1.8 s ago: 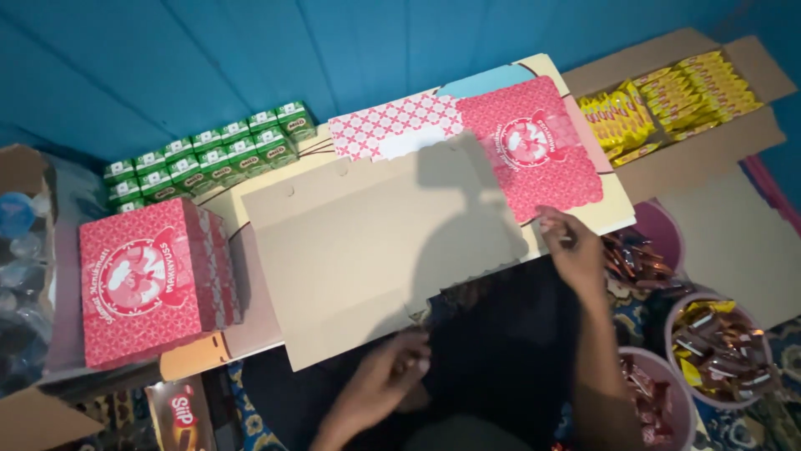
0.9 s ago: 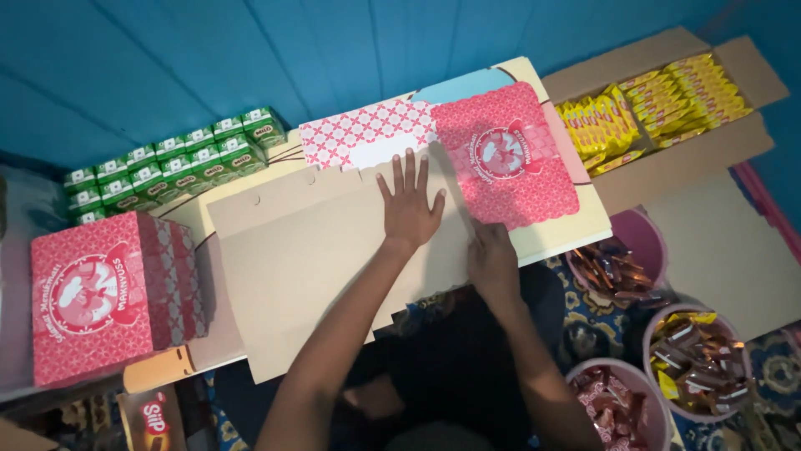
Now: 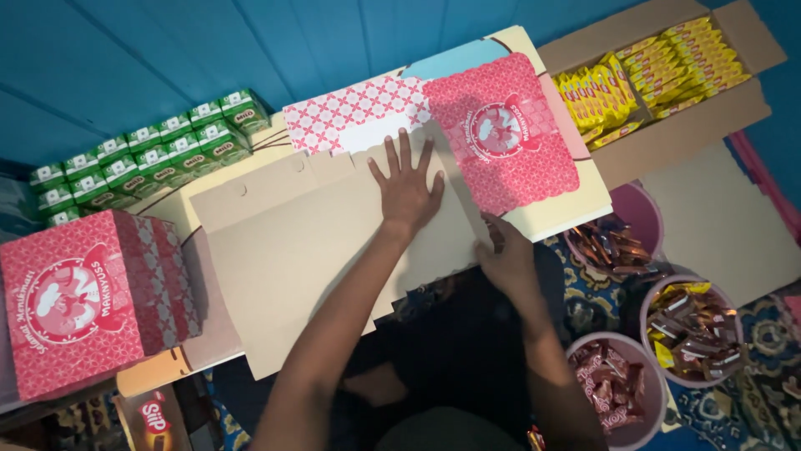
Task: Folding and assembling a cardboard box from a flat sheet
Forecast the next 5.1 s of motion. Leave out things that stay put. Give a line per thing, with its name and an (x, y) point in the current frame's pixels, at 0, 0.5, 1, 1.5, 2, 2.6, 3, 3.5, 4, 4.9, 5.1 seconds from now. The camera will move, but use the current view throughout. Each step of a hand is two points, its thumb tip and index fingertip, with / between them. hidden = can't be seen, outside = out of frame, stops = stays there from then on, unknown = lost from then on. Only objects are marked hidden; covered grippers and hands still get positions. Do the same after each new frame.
left hand: (441, 175)/(430, 142) (439, 178)/(429, 141) (439, 179)/(429, 140) (442, 179)/(429, 141) (442, 180)/(425, 139) (443, 183)/(423, 140) (444, 181)/(424, 140) (444, 181)/(424, 139) (455, 178)/(422, 139) (476, 202)/(445, 159) (476, 202)/(445, 159)
right hand: (477, 244)/(485, 215) (480, 246)/(475, 222) (476, 242)/(478, 222) (458, 208)/(457, 192) (450, 161)/(455, 143) (432, 143)/(434, 136) (429, 136)/(438, 136) (468, 142)/(472, 138) (501, 258)/(488, 242) (493, 256)/(486, 244) (489, 243)/(484, 236)

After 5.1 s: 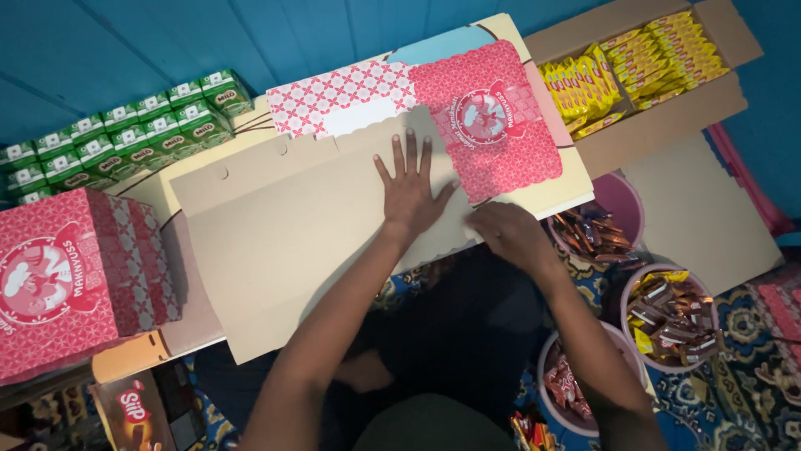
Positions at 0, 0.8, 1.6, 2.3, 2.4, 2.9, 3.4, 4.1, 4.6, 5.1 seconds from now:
left hand: (459, 184)/(428, 141) (459, 184)/(429, 142) (413, 280)/(405, 249) (400, 258)/(400, 254) (400, 258)/(400, 252) (401, 255)/(398, 247) (403, 246)/(398, 238) (408, 273)/(411, 256) stops
right hand: (472, 226)/(466, 218) (479, 234)/(475, 229) (454, 257)/(456, 229) (454, 235)/(448, 223) (451, 238)/(448, 222) (448, 234)/(449, 223) (447, 231)/(447, 224) (465, 257)/(460, 255) (460, 242)/(459, 249) (458, 242)/(457, 245)

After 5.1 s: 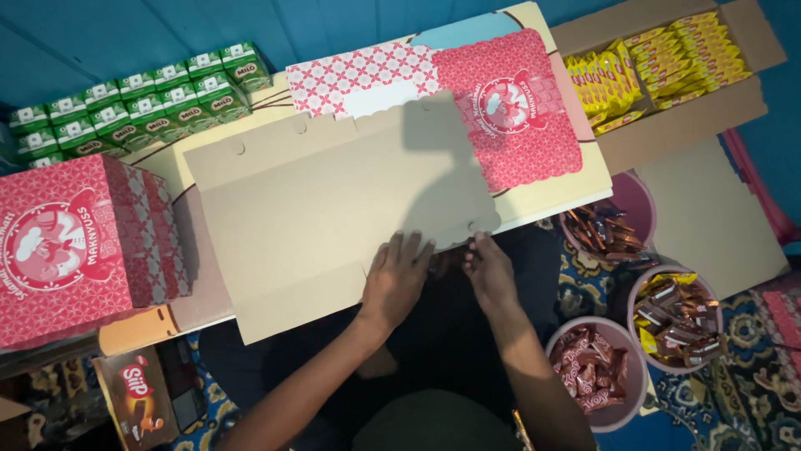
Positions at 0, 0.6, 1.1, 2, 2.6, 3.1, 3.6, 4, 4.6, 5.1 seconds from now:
left hand: (426, 262)/(432, 243) (423, 257)/(427, 240) (421, 253)/(424, 237) (420, 239)/(418, 235) (419, 245)/(416, 242) (415, 248)/(409, 233) (406, 240)/(399, 232) (405, 209)/(392, 176) (410, 195)/(389, 156) (409, 196)/(390, 156)
right hand: (476, 234)/(475, 237) (471, 243)/(470, 239) (473, 236)/(470, 216) (465, 227)/(464, 222) (451, 233)/(454, 227) (448, 231)/(448, 224) (434, 230)/(432, 225) (458, 236)/(457, 228) (456, 229)/(454, 223) (450, 228)/(448, 223)

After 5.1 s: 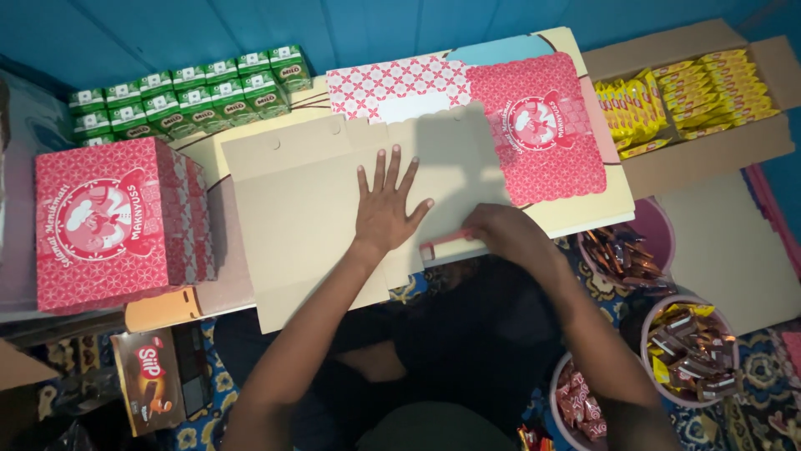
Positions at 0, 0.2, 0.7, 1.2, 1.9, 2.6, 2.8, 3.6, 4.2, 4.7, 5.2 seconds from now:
left hand: (433, 201)/(417, 161) (434, 201)/(417, 161) (434, 201)/(417, 161) (426, 198)/(414, 166) (403, 293)/(394, 256) (398, 284)/(392, 260) (399, 284)/(392, 258) (374, 261)/(368, 213) (387, 199)/(369, 164) stops
right hand: (469, 236)/(467, 231) (478, 241)/(477, 231) (481, 231)/(477, 225) (452, 261)/(446, 237) (430, 259)/(423, 248) (422, 267)/(414, 246) (413, 269)/(405, 251) (411, 261)/(409, 253) (400, 255)/(404, 245) (405, 258)/(405, 253) (402, 255)/(404, 246)

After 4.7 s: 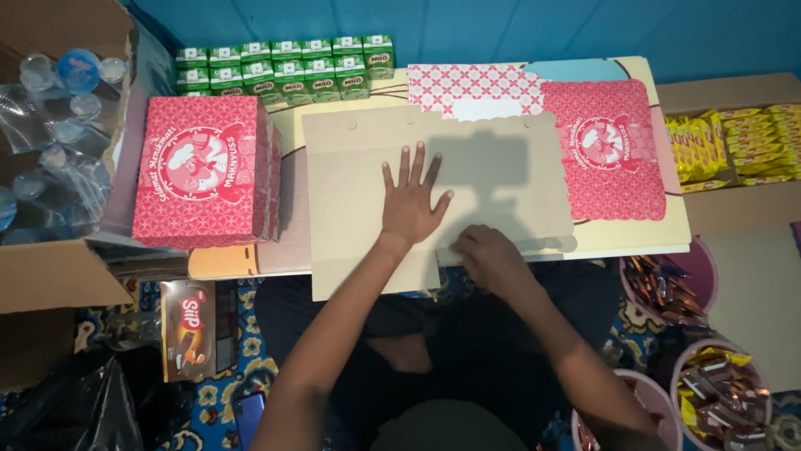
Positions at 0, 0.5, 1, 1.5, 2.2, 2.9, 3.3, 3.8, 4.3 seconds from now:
left hand: (452, 194)/(440, 157) (453, 195)/(439, 158) (453, 195)/(440, 158) (448, 194)/(442, 162) (456, 273)/(457, 248) (458, 260)/(457, 248) (459, 250)/(463, 246) (458, 262)/(460, 259) (458, 240)/(462, 233)
right hand: (456, 254)/(456, 249) (453, 251)/(455, 243) (455, 246)/(451, 238) (475, 199)/(481, 168) (434, 182)/(447, 140) stops

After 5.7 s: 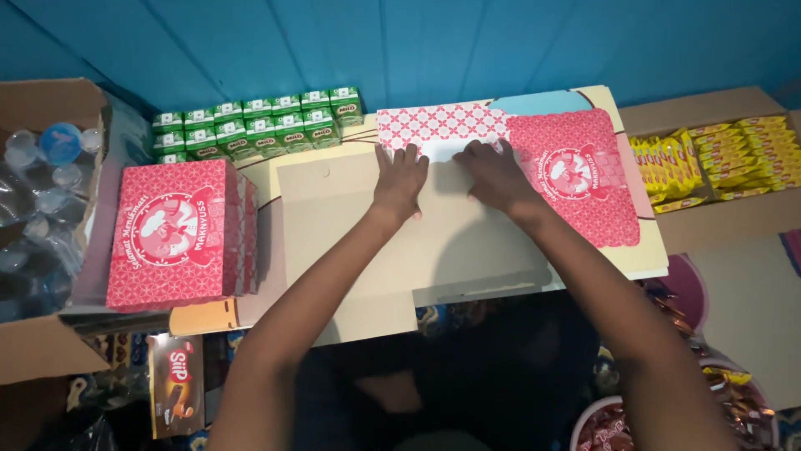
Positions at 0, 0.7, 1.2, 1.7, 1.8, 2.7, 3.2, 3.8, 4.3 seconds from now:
flat cardboard box sheet: (413, 242) (411, 241) (409, 241) (409, 239) (409, 239) (407, 238) (407, 235) (407, 241) (436, 229)
left hand: (414, 217)/(423, 165) (414, 219)/(432, 175) (429, 320)/(423, 278) (426, 286)/(423, 275) (426, 290)/(424, 278) (427, 294)/(423, 271) (425, 301)/(422, 266) (332, 352)/(325, 313) (364, 339)/(357, 304)
right hand: (472, 199)/(455, 160) (474, 198)/(456, 160) (449, 320)/(446, 275) (441, 287)/(443, 278) (445, 291)/(443, 275) (482, 285)/(482, 277) (486, 291)/(484, 270) (427, 308)/(425, 288) (470, 282)/(463, 277)

